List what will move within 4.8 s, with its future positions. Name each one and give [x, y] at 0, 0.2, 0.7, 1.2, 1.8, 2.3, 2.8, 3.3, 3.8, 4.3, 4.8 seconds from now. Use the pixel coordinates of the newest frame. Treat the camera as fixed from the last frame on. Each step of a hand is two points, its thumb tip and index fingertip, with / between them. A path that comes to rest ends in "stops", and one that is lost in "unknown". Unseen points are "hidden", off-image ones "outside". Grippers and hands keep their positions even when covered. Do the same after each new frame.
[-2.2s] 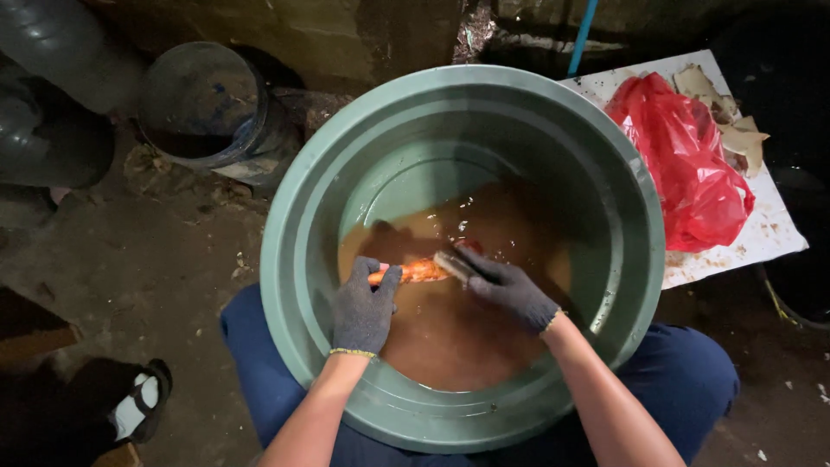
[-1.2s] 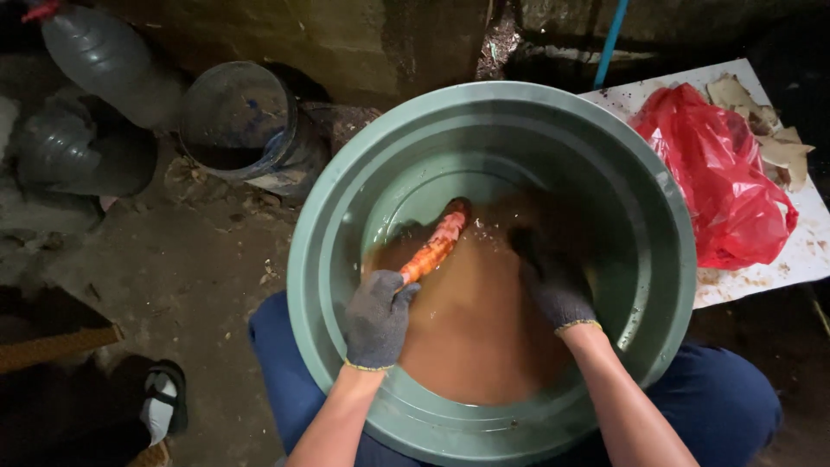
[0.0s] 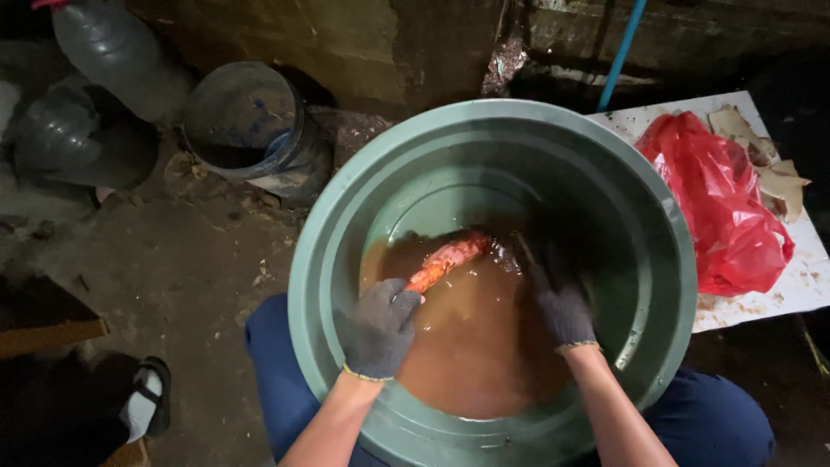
orange-pink tapered root: [447, 259] [451, 258] [449, 267] [456, 267] [455, 269] [461, 263] [450, 265] [441, 277] [431, 294] [439, 296] [439, 300]
scrub brush: [530, 253] [503, 257] [474, 270] [498, 264] [493, 265] [461, 293] [459, 284] [465, 277] [449, 294] stops
left hand: [419, 297]/[416, 300] [425, 299]/[422, 304] [428, 305]/[428, 315] [413, 320]/[431, 313] [412, 330]/[430, 316] [411, 328]/[433, 315] [410, 324]/[429, 315] [427, 291]/[416, 274] [421, 295]/[408, 271] [424, 294]/[418, 272] [427, 296]/[425, 276]
right hand: [527, 258]/[541, 262] [496, 264]/[500, 243] [482, 296]/[484, 260] [495, 281]/[495, 253] [496, 292]/[498, 259] [479, 322]/[466, 276] [476, 311]/[468, 269] [475, 300]/[477, 266] [460, 314]/[460, 278] [461, 318]/[464, 279] [462, 320]/[463, 280]

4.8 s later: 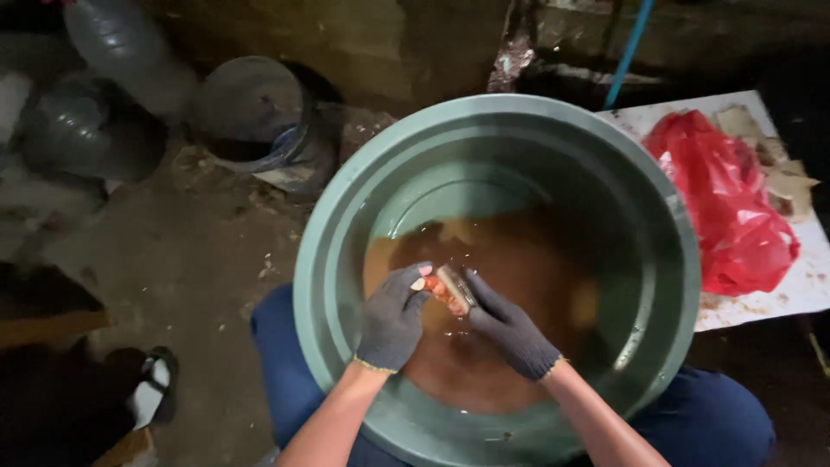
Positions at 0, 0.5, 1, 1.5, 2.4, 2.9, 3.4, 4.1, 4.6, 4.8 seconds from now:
orange-pink tapered root: [442, 292] [435, 292] [449, 297] [460, 322] [442, 263] [438, 266] [450, 253] [466, 264] [452, 294] [460, 284]
scrub brush: [456, 288] [453, 296] [470, 289] [468, 302] [526, 273] [530, 266] [457, 283] [462, 290] [470, 286] [495, 258]
left hand: [430, 288]/[429, 268] [426, 288]/[430, 269] [429, 290]/[432, 270] [452, 315]/[459, 292] [428, 293]/[399, 294] [404, 277]/[375, 292] [414, 284]/[403, 277] [448, 321]/[420, 322] stops
right hand: [465, 313]/[466, 274] [467, 315]/[460, 277] [470, 304]/[474, 280] [465, 305]/[466, 285] [520, 280]/[534, 266] [525, 279]/[539, 276] [463, 314]/[473, 266] [466, 316]/[470, 277] [473, 300]/[483, 276] [480, 272]/[501, 266]

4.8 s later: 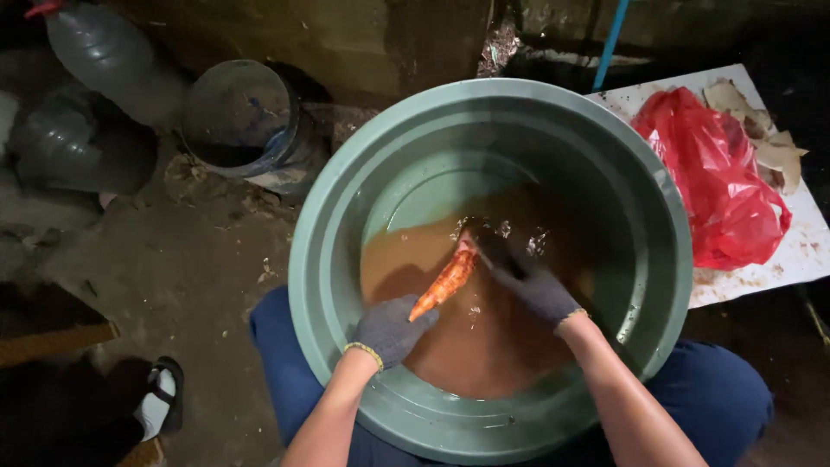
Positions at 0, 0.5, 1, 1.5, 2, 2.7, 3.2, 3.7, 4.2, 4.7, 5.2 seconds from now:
orange-pink tapered root: [455, 274] [455, 280] [451, 293] [456, 284] [460, 282] [459, 287] [458, 283] [452, 290] [456, 288] [460, 287] [440, 278]
scrub brush: [488, 245] [476, 268] [468, 282] [489, 251] [506, 244] [497, 251] [502, 253] [478, 288] [483, 278] [538, 252] [467, 276]
left hand: [441, 314]/[423, 317] [441, 318]/[423, 320] [433, 324]/[417, 323] [434, 325]/[416, 322] [434, 322]/[415, 318] [436, 316]/[416, 310] [432, 313]/[416, 307] [434, 315]/[416, 314] [434, 315]/[409, 318] [438, 316]/[410, 323] [431, 299]/[403, 295]
right hand: [472, 260]/[495, 254] [475, 286]/[490, 264] [475, 299]/[474, 272] [471, 289]/[483, 271] [476, 262]/[492, 260] [491, 262]/[499, 241] [491, 274]/[504, 275] [486, 310]/[495, 286] [486, 297]/[494, 281] [539, 280]/[555, 290] [472, 297]/[481, 268]

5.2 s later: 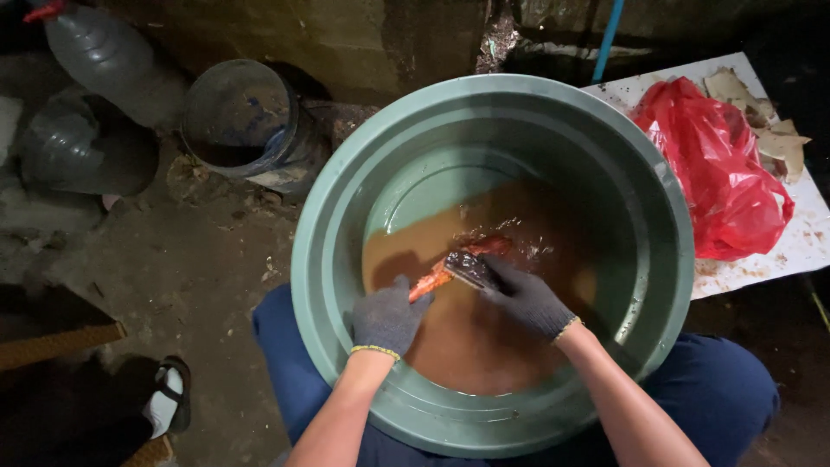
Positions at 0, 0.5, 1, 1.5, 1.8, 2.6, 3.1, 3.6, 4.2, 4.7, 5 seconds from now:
orange-pink tapered root: [441, 272] [458, 253] [449, 267] [455, 262] [450, 264] [443, 252] [434, 273] [447, 256] stops
scrub brush: [468, 270] [461, 273] [470, 257] [517, 252] [480, 260] [534, 241] [459, 270] [485, 245] [468, 267] [479, 247] [471, 266]
left hand: [432, 293]/[405, 290] [433, 293]/[404, 286] [434, 287]/[406, 298] [437, 289]/[408, 290] [434, 292]/[409, 287] [429, 277]/[413, 266] [435, 284]/[425, 282] [427, 281]/[428, 284] [427, 279]/[431, 283] [421, 283]/[430, 286] [416, 286]/[434, 285]
right hand: [473, 291]/[482, 261] [466, 295]/[472, 261] [470, 278]/[487, 274] [508, 264]/[529, 275] [477, 280]/[492, 280] [541, 273]/[558, 284] [472, 298]/[474, 256] [493, 267]/[503, 252] [473, 290]/[476, 255] [491, 267]/[499, 273] [492, 287]/[485, 257]

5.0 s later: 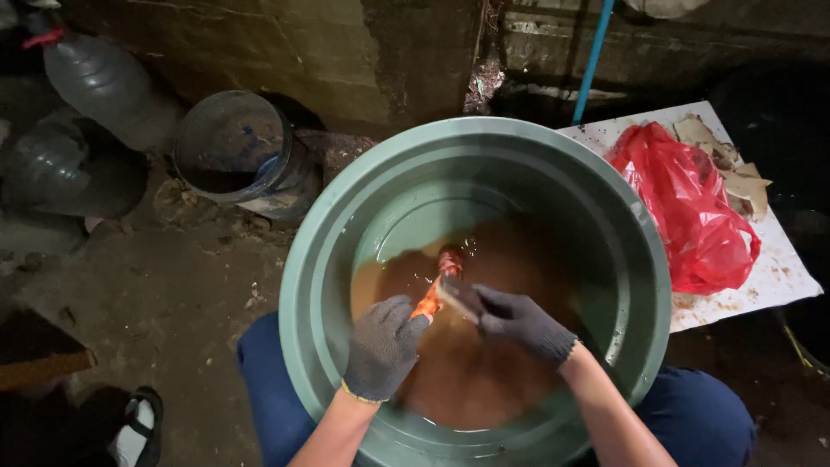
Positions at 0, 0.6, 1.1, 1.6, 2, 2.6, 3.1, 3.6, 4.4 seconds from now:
orange-pink tapered root: [437, 287] [443, 289] [443, 295] [427, 291] [425, 312] [434, 299] [444, 267] [439, 280] [429, 305]
scrub brush: [459, 297] [468, 277] [469, 284] [499, 262] [487, 280] [525, 291] [508, 274] [526, 257] [523, 277]
left hand: [405, 317]/[423, 317] [418, 312]/[416, 320] [428, 320]/[425, 325] [421, 314]/[403, 304] [421, 312]/[407, 303] [448, 322]/[428, 282] [462, 347]/[432, 328] [461, 360]/[442, 337] [427, 339]/[406, 319]
right hand: [479, 318]/[473, 288] [481, 296]/[475, 282] [476, 295]/[485, 282] [484, 281]/[505, 282] [484, 290]/[498, 280] [494, 295]/[513, 285] [512, 305]/[525, 304] [523, 277]/[542, 291] [503, 287]/[526, 296]

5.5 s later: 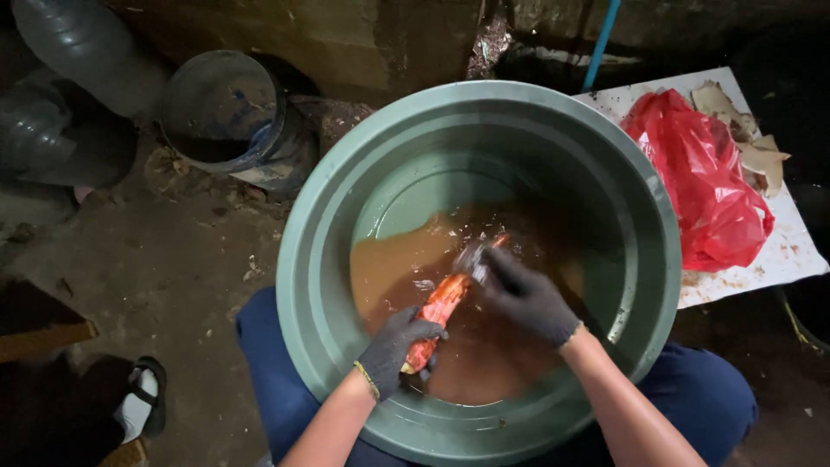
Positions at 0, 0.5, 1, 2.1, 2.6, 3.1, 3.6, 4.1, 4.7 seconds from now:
orange-pink tapered root: [449, 294] [457, 283] [453, 278] [452, 296] [455, 301] [451, 298] [446, 276] [424, 263] [431, 260]
scrub brush: [475, 262] [462, 310] [457, 308] [499, 233] [510, 229] [500, 243] [514, 235] [490, 260] [491, 243]
left hand: [441, 328]/[439, 330] [431, 326]/[444, 333] [423, 320]/[442, 323] [437, 327]/[450, 324] [445, 335]/[452, 325] [462, 343]/[448, 318] [445, 326]/[426, 296] [431, 310]/[417, 289] [440, 311]/[411, 285]
right hand: [485, 292]/[489, 248] [471, 335]/[455, 284] [473, 334]/[459, 287] [508, 258]/[521, 217] [516, 255]/[532, 217] [496, 265]/[512, 237] [501, 244]/[531, 254] [480, 266]/[498, 243] [479, 251]/[505, 237]

